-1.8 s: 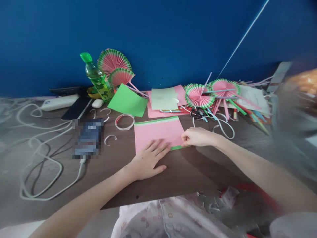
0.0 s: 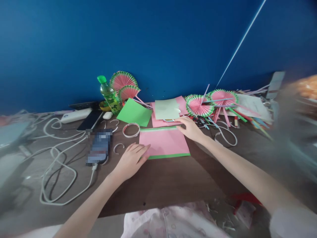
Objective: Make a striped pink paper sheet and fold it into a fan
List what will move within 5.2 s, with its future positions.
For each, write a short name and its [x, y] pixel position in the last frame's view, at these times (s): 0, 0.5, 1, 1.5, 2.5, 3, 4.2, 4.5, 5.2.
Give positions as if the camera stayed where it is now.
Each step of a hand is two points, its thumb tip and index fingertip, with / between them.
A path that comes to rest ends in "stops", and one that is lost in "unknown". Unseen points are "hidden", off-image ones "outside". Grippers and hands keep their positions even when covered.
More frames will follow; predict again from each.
pale green paper sheet: [167, 109] [166, 106] [154, 105] [144, 120] [132, 113] [135, 114] [136, 113] [136, 114] [140, 118]
black-handled scissors: [198, 121] [198, 121] [198, 121] [196, 120] [171, 136] [168, 133] [167, 129] stops
left hand: [147, 155]/[150, 147] [152, 136]/[156, 136] [148, 114]/[147, 114] [139, 120]/[137, 116] [125, 117]/[124, 111] [128, 117]/[127, 112] [130, 117]/[129, 111] [130, 117]/[129, 112] [133, 119]/[132, 115]
right hand: [177, 126]/[173, 122] [161, 115]/[159, 116] [174, 105]/[167, 99] [197, 119]/[198, 116] [169, 140]/[167, 135] [164, 137]/[164, 133] [166, 135]/[165, 133] stops

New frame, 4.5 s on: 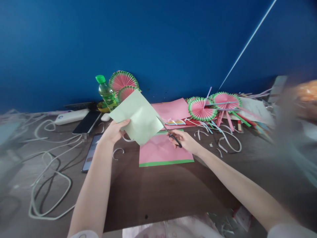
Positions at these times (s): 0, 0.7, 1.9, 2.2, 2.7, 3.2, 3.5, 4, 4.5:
pale green paper sheet: [138, 117] [142, 122] [145, 124] [145, 124] [146, 125] [149, 129] [150, 130] stops
left hand: [131, 120]/[130, 115] [135, 123]/[134, 118] [138, 124]/[137, 119] [139, 125]/[137, 119] [139, 125]/[138, 120] [142, 127]/[141, 123] [145, 128]/[144, 125] stops
right hand: [169, 140]/[168, 137] [169, 139]/[167, 137] [167, 138]/[166, 136] [168, 138]/[166, 136] [169, 137]/[168, 137] [169, 135]/[167, 136] [167, 133]/[165, 133] stops

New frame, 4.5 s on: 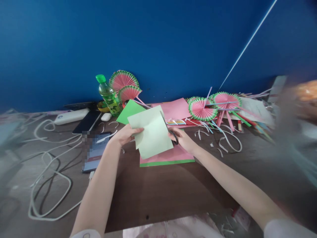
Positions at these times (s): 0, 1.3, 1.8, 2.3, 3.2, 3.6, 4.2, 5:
pale green paper sheet: [151, 132] [153, 138] [142, 121] [145, 136] [146, 117] [169, 110] stops
black-handled scissors: [170, 132] [170, 131] [192, 130] [202, 140] stops
pale green paper strip: hidden hidden [176, 121] [177, 121] [195, 107] [193, 118] [165, 142] [163, 142]
left hand: [146, 129]/[145, 125] [147, 134]/[147, 129] [132, 130]/[133, 123] [143, 127]/[142, 126] [136, 118]/[137, 114] [160, 112]/[156, 117] [151, 143]/[153, 141] [134, 138]/[132, 139]
right hand: [167, 134]/[165, 134] [165, 133]/[167, 133] [186, 133]/[184, 132] [190, 128]/[186, 123] [197, 103]/[197, 101] [202, 112]/[198, 108] [180, 138]/[176, 135] [175, 141]/[173, 140]

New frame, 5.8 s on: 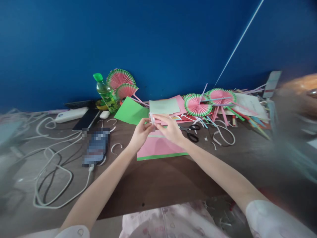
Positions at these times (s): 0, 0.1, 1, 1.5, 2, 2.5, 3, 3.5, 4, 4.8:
roll of white tape: [152, 120] [153, 120] [153, 118] [152, 120] [150, 120] [150, 120] [155, 121] [156, 124] [147, 122] [121, 131]
piece of white tape: hidden hidden hidden hidden hidden hidden hidden [160, 122] [168, 124] [159, 133]
left hand: [155, 126]/[153, 122] [155, 125]/[154, 121] [156, 124]/[156, 122] [156, 125]/[155, 119] [155, 123]/[155, 117] [153, 124]/[156, 122] [156, 126]/[161, 122] [157, 127]/[164, 121] [146, 125]/[153, 122] [145, 134]/[145, 135]
right hand: [156, 124]/[151, 117] [157, 123]/[151, 117] [159, 122]/[157, 125] [159, 121]/[156, 123] [159, 124]/[156, 126] [158, 126]/[156, 130] [162, 119]/[162, 119] [163, 117]/[166, 116] [171, 113]/[172, 112] [162, 127]/[167, 127]

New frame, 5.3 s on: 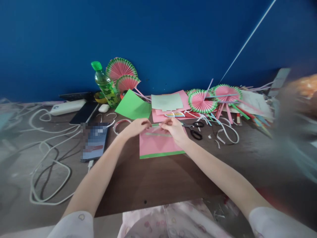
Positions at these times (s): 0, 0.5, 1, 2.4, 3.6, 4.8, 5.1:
piece of white tape: [156, 128] [154, 128] [157, 132] [154, 134] [153, 134] [152, 134] [150, 134]
left hand: [150, 126]/[151, 129] [147, 131]/[145, 134] [149, 131]/[149, 135] [144, 130]/[147, 131] [144, 132]/[148, 133] [142, 126]/[145, 127] [128, 119]/[129, 121]
right hand: [159, 125]/[165, 123] [160, 125]/[164, 124] [161, 129]/[166, 134] [157, 133]/[162, 135] [158, 136]/[162, 135] [161, 136]/[169, 132] [158, 135]/[165, 131]

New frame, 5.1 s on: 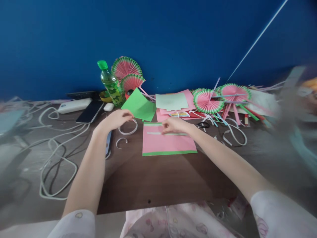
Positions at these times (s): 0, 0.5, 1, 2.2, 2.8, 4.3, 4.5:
pale green paper sheet: [171, 101] [171, 101] [171, 101] [172, 99] [170, 100] [151, 112] [149, 110]
pale green paper strip: [167, 134] [165, 131] [161, 132] stops
left hand: [132, 118]/[134, 120] [136, 130]/[135, 131] [136, 130]/[134, 130] [146, 124]/[147, 125] [149, 121]/[150, 123] [148, 112]/[147, 110] [146, 110]/[145, 107]
right hand: [162, 134]/[169, 131] [165, 127]/[163, 128] [165, 134]/[168, 130] [168, 113]/[163, 108] [173, 104]/[169, 105] [201, 127]/[194, 122] [201, 127]/[195, 123]

